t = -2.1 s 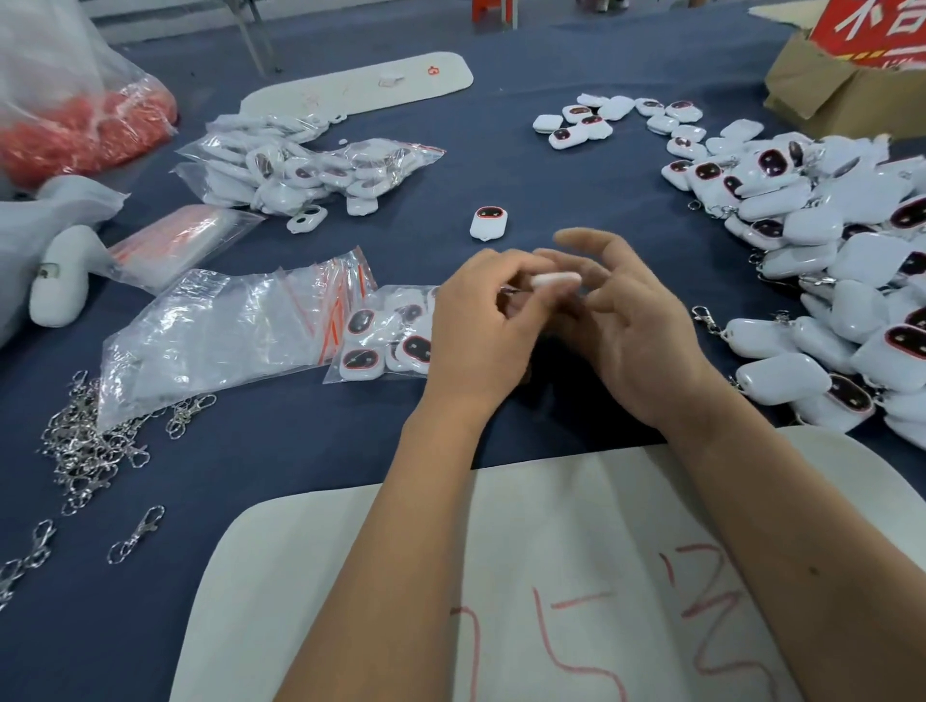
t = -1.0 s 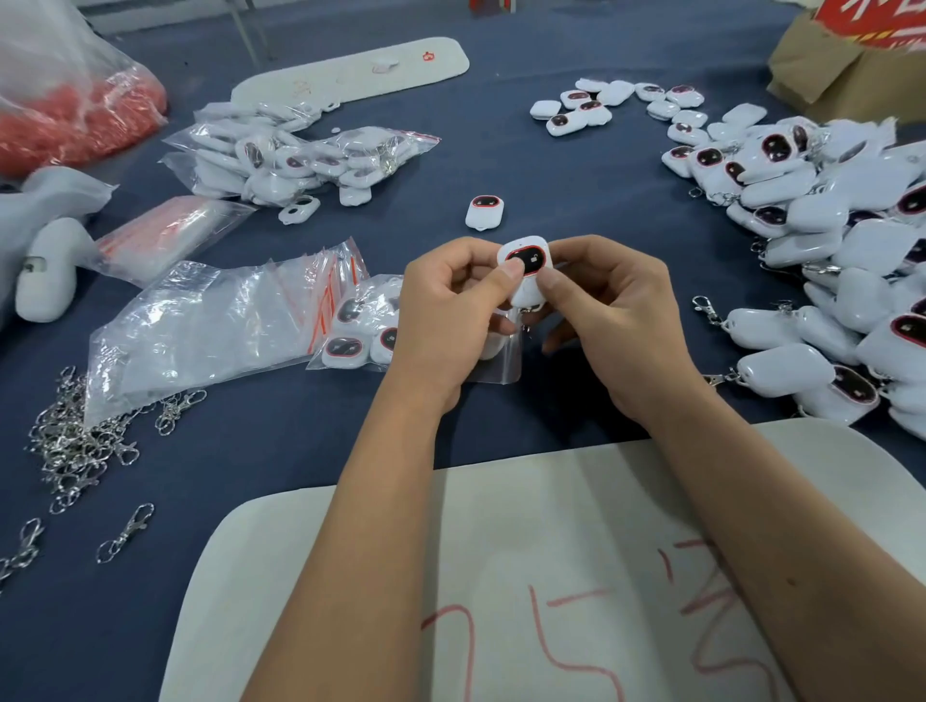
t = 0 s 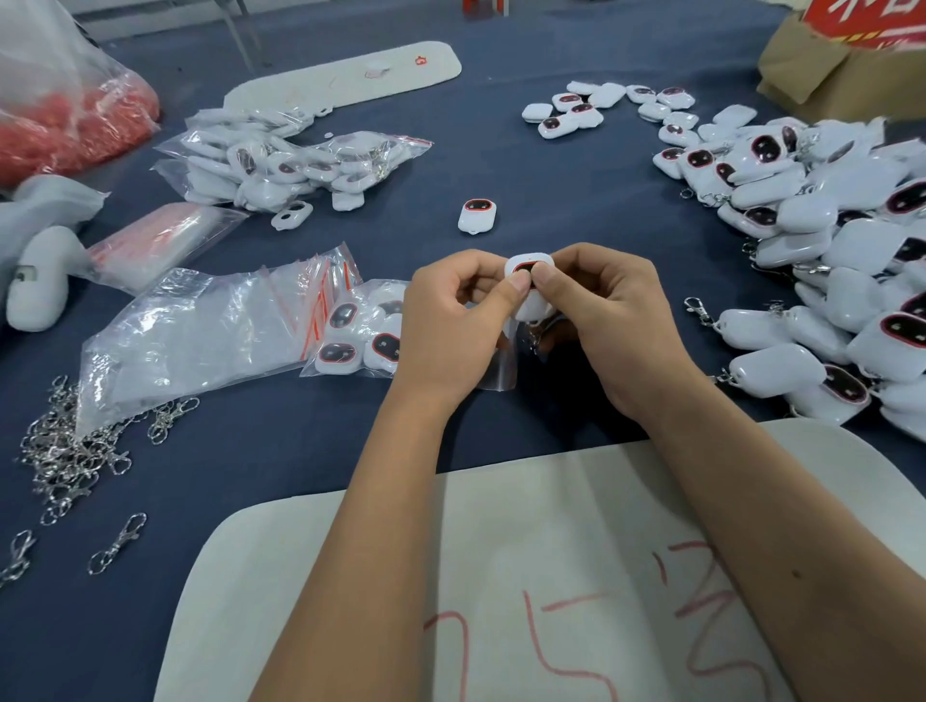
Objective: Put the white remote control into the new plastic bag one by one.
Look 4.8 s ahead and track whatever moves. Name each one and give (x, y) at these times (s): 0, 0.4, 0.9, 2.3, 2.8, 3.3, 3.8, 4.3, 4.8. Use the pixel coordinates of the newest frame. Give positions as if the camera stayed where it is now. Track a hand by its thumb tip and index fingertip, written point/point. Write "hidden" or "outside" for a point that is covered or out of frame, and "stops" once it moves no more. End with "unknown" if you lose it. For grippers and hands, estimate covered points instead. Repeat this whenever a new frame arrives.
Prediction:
clear zip bag of remotes: (391, 333) (391, 333) (391, 333) (367, 329) (390, 340) (422, 327) (351, 349) (370, 345) (370, 345)
white remote control keychain: (752, 330) (752, 330) (752, 330) (752, 330) (752, 330) (640, 308) (538, 288) stops
white remote control keychain: (777, 371) (777, 371) (777, 371) (777, 371) (777, 371) (795, 366) (597, 316) (659, 325) (728, 335)
left hand: (517, 278)/(520, 286) (520, 278)/(524, 288) (499, 256)/(510, 277) (487, 260)/(487, 279) (487, 232)/(495, 250) (536, 308)/(544, 320) (456, 282)/(468, 292) (528, 310)/(527, 285) (516, 263)/(522, 285)
right hand: (537, 269)/(527, 284) (541, 271)/(535, 293) (528, 291)/(525, 282) (506, 306)/(501, 299) (535, 332)/(482, 293) (658, 312)/(679, 276) (552, 302)/(597, 284) (570, 307)/(560, 282) (559, 288)/(541, 259)

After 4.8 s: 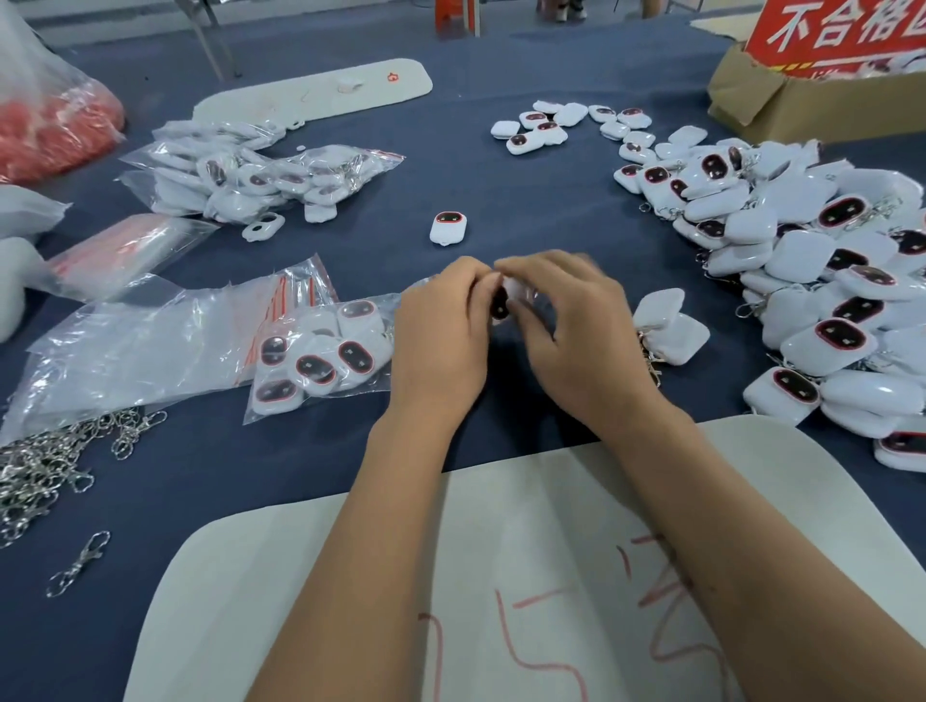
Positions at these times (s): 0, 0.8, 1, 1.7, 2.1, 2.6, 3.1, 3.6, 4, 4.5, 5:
clear zip bag of remotes: (344, 353) (344, 353) (344, 353) (344, 353) (344, 353) (344, 353) (344, 353) (344, 353) (323, 359) (368, 363) (382, 350)
white remote control keychain: (506, 298) (496, 301) (505, 282) (501, 292) (497, 296) (506, 295) (499, 288) (512, 284) (515, 268) (465, 313) (445, 339)
left hand: (484, 273)/(491, 294) (461, 281)/(473, 285) (476, 279)/(482, 278) (485, 285)/(489, 289) (483, 284)/(486, 291) (491, 286)/(496, 286) (490, 283)/(492, 282) (449, 256)/(457, 272) (471, 317)/(432, 308) (412, 310)/(428, 313) (443, 272)/(446, 281)
right hand: (526, 297)/(508, 269) (508, 297)/(495, 275) (511, 291)/(495, 287) (509, 291)/(494, 288) (506, 294)/(490, 288) (512, 292)/(500, 294) (504, 295)/(492, 284) (513, 298)/(505, 286) (517, 279)/(511, 271) (476, 308)/(487, 299) (468, 317)/(453, 313)

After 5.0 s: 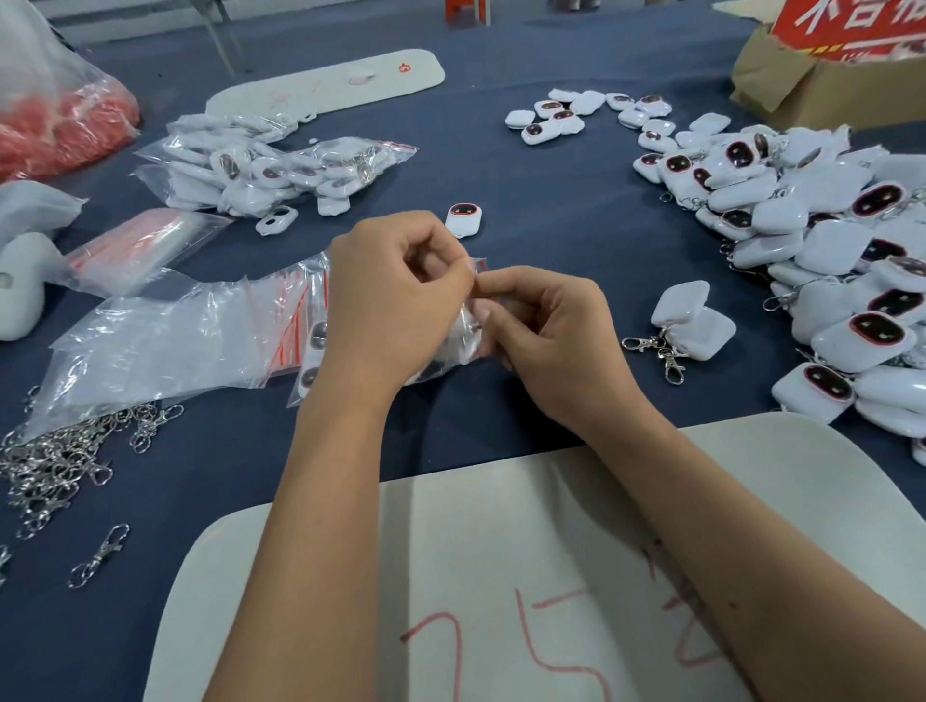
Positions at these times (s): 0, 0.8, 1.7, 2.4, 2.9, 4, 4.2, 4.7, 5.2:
clear zip bag of remotes: (398, 344) (354, 350) (363, 346) stops
white remote control keychain: (680, 302) (680, 302) (543, 277) (518, 288) (521, 295) (510, 291) (510, 291) (517, 298) (509, 274)
left hand: (460, 264)/(463, 274) (459, 255)/(466, 262) (509, 270)/(519, 266) (486, 292)/(518, 269) (495, 288)/(511, 298) (492, 283)/(506, 287) (493, 280)/(504, 284) (503, 287)/(511, 288) (496, 268)/(502, 267)
right hand: (485, 311)/(470, 306) (506, 334)/(477, 348) (542, 265)/(533, 257) (525, 291)/(514, 270) (540, 269)/(520, 279) (525, 284)/(512, 264) (526, 283)/(511, 268) (528, 289)/(516, 282) (513, 290)/(510, 287)

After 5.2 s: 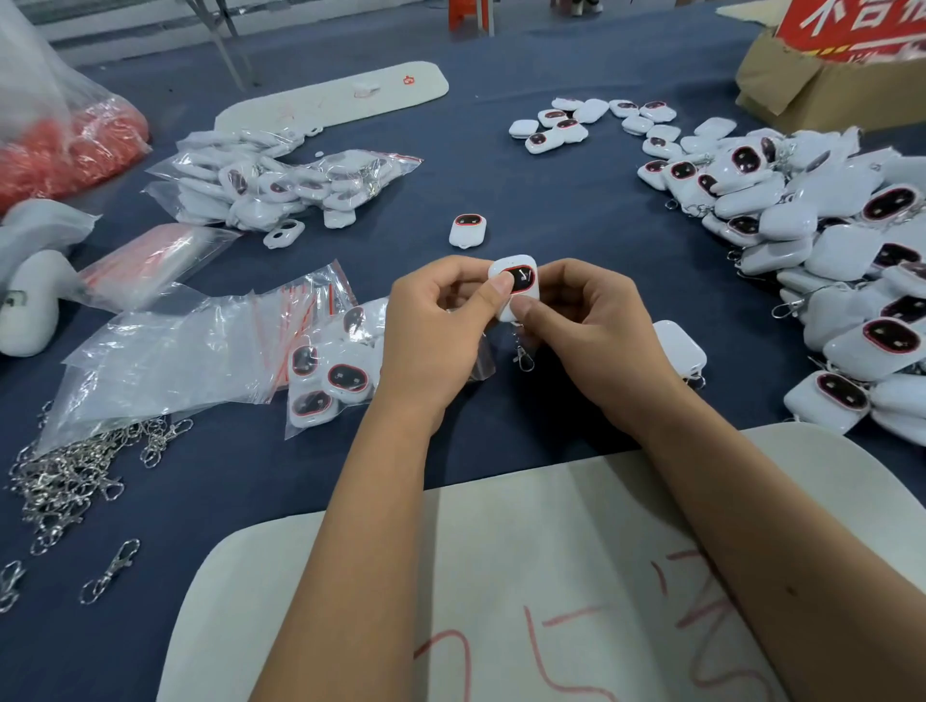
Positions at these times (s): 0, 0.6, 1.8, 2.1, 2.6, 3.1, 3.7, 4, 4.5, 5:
clear zip bag of remotes: (368, 359) (368, 359) (384, 355) (393, 358) (347, 370) (381, 362) stops
white remote control keychain: (514, 287) (526, 282) (478, 332) hidden hidden hidden hidden hidden hidden hidden
white remote control keychain: (677, 350) (677, 350) (677, 350) (677, 350) (677, 350) (628, 347) (574, 344) (568, 331) (526, 311) (515, 303)
left hand: (502, 279)/(507, 279) (481, 261)/(472, 258) (451, 297)/(453, 312) (466, 271)/(468, 292) (461, 261)/(462, 285) (537, 321)/(537, 329) (563, 306)/(539, 312) (569, 312)/(551, 297) (505, 282)/(514, 304) (505, 298)/(507, 291)
right hand: (519, 301)/(516, 299) (528, 293)/(528, 295) (496, 319)/(478, 306) (493, 327)/(480, 308) (512, 363)/(461, 370) (601, 319)/(587, 291) (668, 213)/(576, 228) (634, 219)/(576, 227) (535, 277)/(524, 291) (528, 288)/(524, 267)

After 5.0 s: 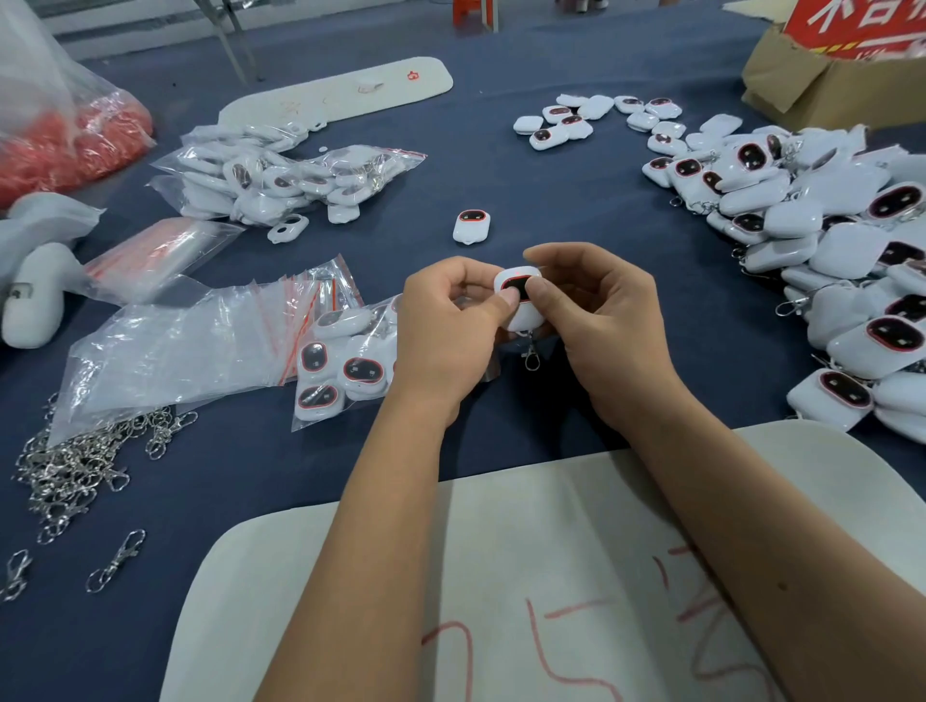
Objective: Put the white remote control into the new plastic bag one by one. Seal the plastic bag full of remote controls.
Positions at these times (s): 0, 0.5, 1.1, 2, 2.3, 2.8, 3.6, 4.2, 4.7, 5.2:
clear zip bag of remotes: (376, 356) (376, 356) (376, 356) (376, 356) (376, 356) (358, 361) (356, 356) (348, 362) (508, 297) (511, 364)
white remote control keychain: (519, 298) (516, 290) (524, 290) (511, 269) (521, 276) (530, 271) (498, 312) hidden hidden hidden
left hand: (509, 294)/(511, 287) (504, 279)/(507, 278) (510, 280)/(518, 268) (505, 261)/(498, 260) (473, 244)/(488, 267) (479, 303)/(455, 306) (479, 276)/(472, 302) (449, 251)/(454, 276) (481, 214)/(498, 235) (499, 282)/(511, 302)
right hand: (532, 284)/(528, 263) (531, 278)/(523, 272) (530, 283)/(527, 283) (517, 286)/(508, 289) (522, 292)/(518, 294) (533, 288)/(527, 295) (500, 303)/(516, 289) (461, 362)/(455, 347) (521, 289)/(510, 266) (544, 247)/(537, 299)

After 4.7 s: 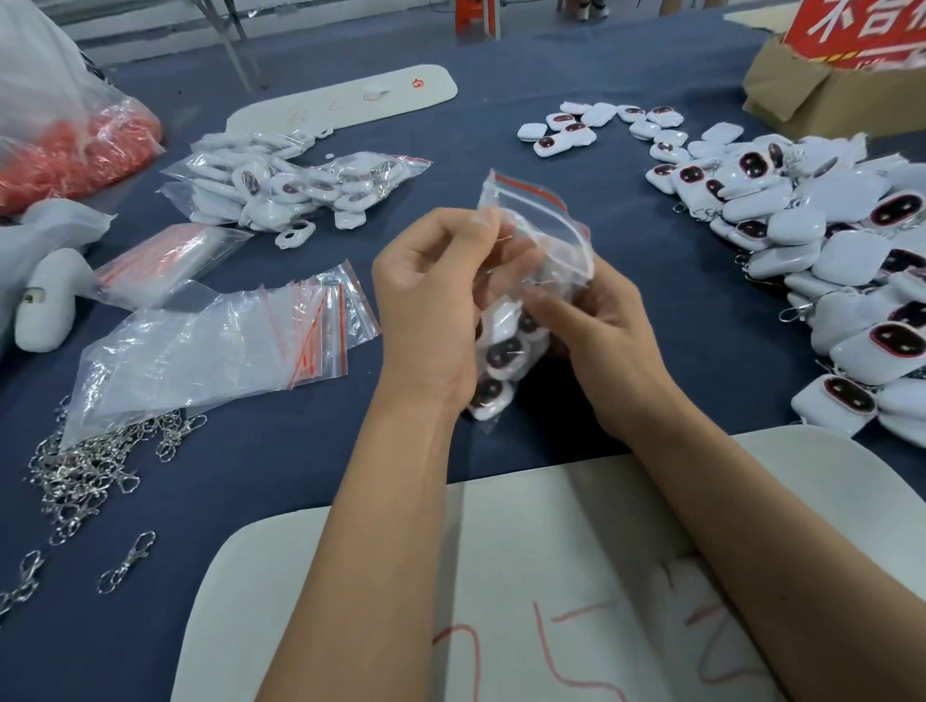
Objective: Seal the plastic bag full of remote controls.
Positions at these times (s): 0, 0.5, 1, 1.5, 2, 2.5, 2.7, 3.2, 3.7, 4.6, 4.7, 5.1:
clear zip bag of remotes: (521, 304) (522, 369) (543, 405) (546, 402) (552, 398) (549, 395) (549, 396) (549, 392) (551, 385) (552, 373) stops
left hand: (488, 221)/(506, 242) (505, 288)/(517, 307) (488, 313)/(479, 329) (501, 311)/(494, 293) (529, 304)/(524, 322) (526, 301)/(523, 312) (526, 303)/(523, 313) (517, 303)/(511, 315) (510, 301)/(507, 311) (491, 293)/(490, 301) (491, 294)/(490, 300) (485, 292)/(482, 297)
right hand: (527, 294)/(516, 272) (550, 254)/(542, 305) (536, 272)/(538, 281) (546, 274)/(571, 280) (538, 286)/(563, 286) (542, 293)/(542, 307) (547, 296)/(550, 310) (549, 285)/(546, 298) (545, 286)/(543, 302) (562, 271)/(558, 290) (561, 272)/(557, 289) (571, 265)/(566, 287)

